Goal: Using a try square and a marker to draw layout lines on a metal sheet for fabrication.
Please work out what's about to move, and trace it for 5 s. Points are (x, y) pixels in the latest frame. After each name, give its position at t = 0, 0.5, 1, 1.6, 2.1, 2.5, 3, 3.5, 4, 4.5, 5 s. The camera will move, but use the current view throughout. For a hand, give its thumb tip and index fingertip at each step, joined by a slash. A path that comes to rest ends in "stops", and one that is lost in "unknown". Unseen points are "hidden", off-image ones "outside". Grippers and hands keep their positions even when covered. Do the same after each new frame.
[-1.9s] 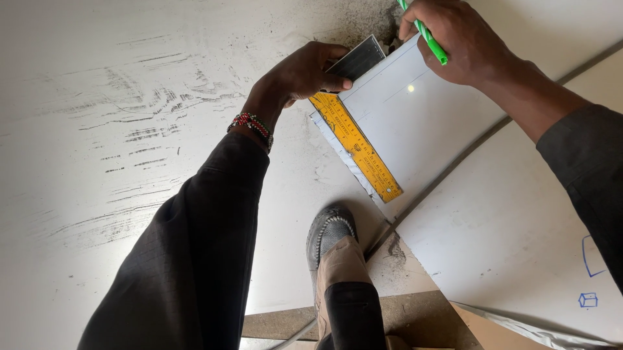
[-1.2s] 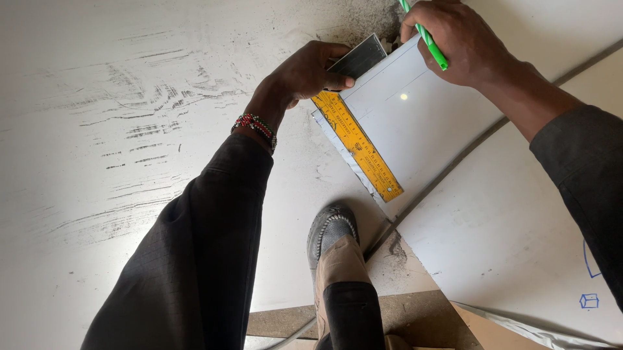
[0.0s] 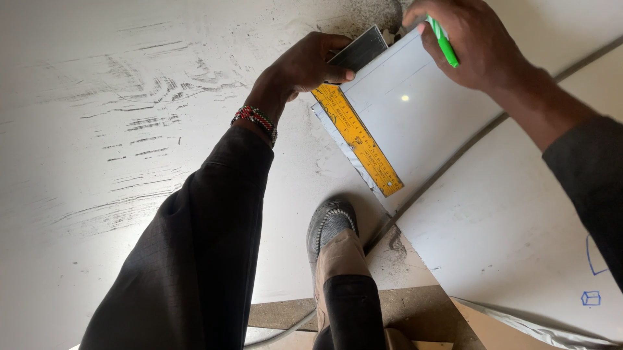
try square with yellow blade: (344, 119) (343, 119) (341, 119) (343, 121) (344, 120) (343, 118) (343, 119) (324, 70) hidden hidden hidden
green pen: (440, 37) (386, 129) (368, 131) (409, 185) (377, 135) (434, 205) (403, 172) (472, 278) hidden hidden hidden
large white metal sheet: (496, 160) (510, 155) stops
left hand: (350, 79)/(361, 65) (352, 76)/(358, 67) (352, 80)/(361, 64) (351, 79)/(361, 59) (351, 78)/(361, 63) (349, 80)/(356, 54) (350, 78)/(359, 60) (349, 61)/(361, 37) unknown
right hand: (420, 30)/(410, 24) (372, 126)/(372, 116) (357, 127)/(362, 120) (395, 176)/(399, 177) (366, 134)/(365, 125) (417, 193)/(415, 187) (390, 164)/(391, 168) (448, 265)/(444, 267) unknown

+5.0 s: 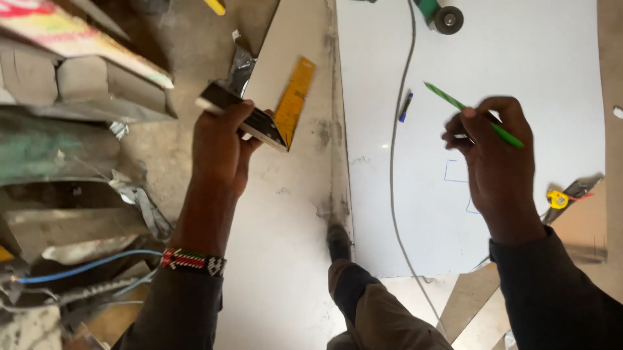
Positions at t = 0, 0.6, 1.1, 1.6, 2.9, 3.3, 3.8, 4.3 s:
try square with yellow blade: (289, 112) outside outside outside outside outside stops
green pen: (474, 115) outside outside outside outside outside outside outside
large white metal sheet: (467, 83) (467, 83) (467, 83) (467, 83) (467, 83) outside outside outside
left hand: (250, 102)/(246, 98) outside outside outside outside outside outside outside
right hand: (467, 107)/(476, 112) outside outside outside outside outside outside outside

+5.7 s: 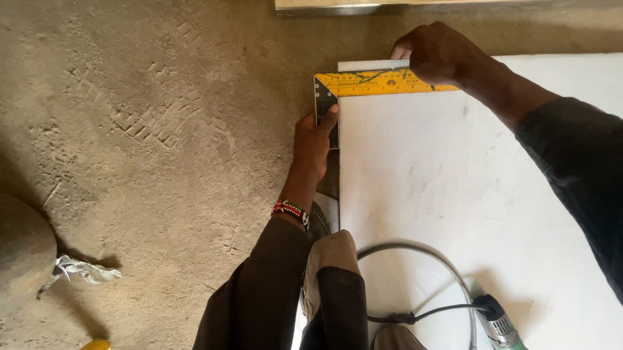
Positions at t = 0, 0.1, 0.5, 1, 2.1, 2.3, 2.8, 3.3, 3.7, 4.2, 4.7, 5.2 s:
try square with yellow blade: (366, 83) (367, 84) (364, 82) (367, 73) (365, 61) stops
green pen: hidden hidden hidden hidden (417, 61) (411, 61) (412, 50) (407, 55) (393, 64) (461, 52) (463, 55) (487, 52)
left hand: (338, 108)/(340, 105) (338, 109)/(340, 107) (338, 107)/(338, 105) (340, 92)/(340, 93) (338, 80)/(339, 86) stops
right hand: (425, 60)/(394, 67) (423, 60)/(393, 66) (423, 61)/(391, 62) (429, 53)/(393, 56) (455, 10)/(432, 23) (453, 20)/(445, 31) (419, 39)/(417, 38) (410, 44)/(408, 49) (400, 53)/(394, 55) (457, 45)/(450, 44) (464, 47)/(455, 45) (486, 46)/(473, 45)

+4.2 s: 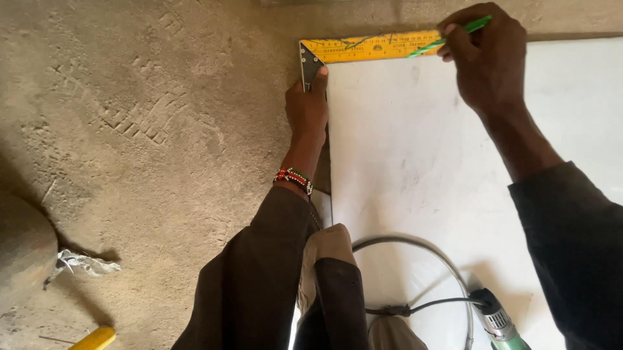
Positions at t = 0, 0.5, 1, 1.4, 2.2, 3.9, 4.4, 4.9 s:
try square with yellow blade: (351, 49) (353, 49) (352, 50) (340, 50) (349, 51) (353, 69) stops
green pen: (450, 37) (453, 40) (480, 36) (353, 39) (472, 43) (481, 20) (400, 59) (403, 78)
left hand: (325, 70)/(328, 76) (326, 70)/(328, 78) (325, 71)/(327, 76) (325, 69)/(327, 76) (323, 72)/(326, 81) (326, 95)/(324, 88) stops
right hand: (446, 29)/(439, 28) (453, 32)/(444, 29) (479, 29)/(465, 28) (353, 29)/(337, 29) (483, 50)/(457, 44) (491, 34)/(461, 47) (409, 27)/(396, 53) (399, 68)/(397, 77)

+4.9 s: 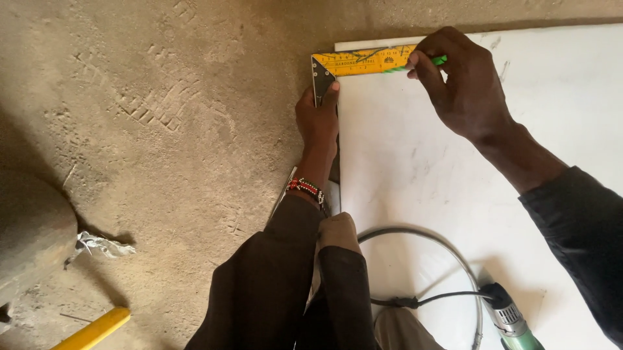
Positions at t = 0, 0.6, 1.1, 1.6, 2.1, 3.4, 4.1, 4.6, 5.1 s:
try square with yellow blade: (364, 61) (364, 59) (365, 60) (362, 59) (360, 58) outside hidden hidden hidden
green pen: (413, 65) (376, 79) (409, 74) (406, 72) (379, 73) (478, 18) (560, 8) hidden hidden
large white metal sheet: (482, 185) (482, 185) (482, 185) (482, 185) (482, 185) (481, 185) (514, 260) stops
left hand: (338, 84)/(333, 78) (337, 83)/(334, 79) (337, 84)/(335, 81) (335, 83)/(333, 80) (337, 82)/(332, 78) (265, 34)/(273, 39) unknown
right hand: (408, 55)/(406, 64) (382, 82)/(374, 75) (419, 68)/(411, 71) (408, 67)/(404, 69) (380, 67)/(377, 72) (464, 21)/(496, 39) outside/(526, 6) unknown

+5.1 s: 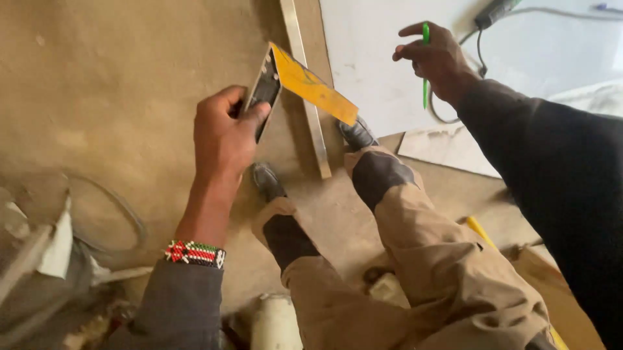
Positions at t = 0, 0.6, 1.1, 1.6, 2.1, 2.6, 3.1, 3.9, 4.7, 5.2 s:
try square with yellow blade: (304, 84) (336, 129) (389, 131) (381, 102) (404, 109) (400, 125) (359, 131) (342, 134) (345, 154) (351, 154)
green pen: (425, 65) (375, 213) (359, 199) (343, 148) (358, 162) (351, 159) (336, 180) (316, 158) (321, 170) (323, 170)
large white metal sheet: (467, 34) (467, 34) (467, 34) (353, 39) (387, 28) (393, 29) (384, 40) stops
left hand: (263, 109)/(251, 114) (319, 158)/(313, 135) (361, 155)/(378, 132) (365, 108)/(363, 110) (389, 114)/(386, 117) (384, 126)/(386, 126) (344, 125)/(340, 127) (309, 125)/(307, 135) (320, 146)/(313, 141) (333, 145)/(328, 139)
right hand: (398, 55)/(396, 38) (382, 190)/(374, 183) (372, 186)/(367, 179) (346, 144)/(355, 149) (370, 150)/(370, 152) (365, 148)/(358, 147) (350, 175)/(347, 172) (331, 140)/(324, 147) (331, 165)/(331, 163) (336, 164)/(335, 163)

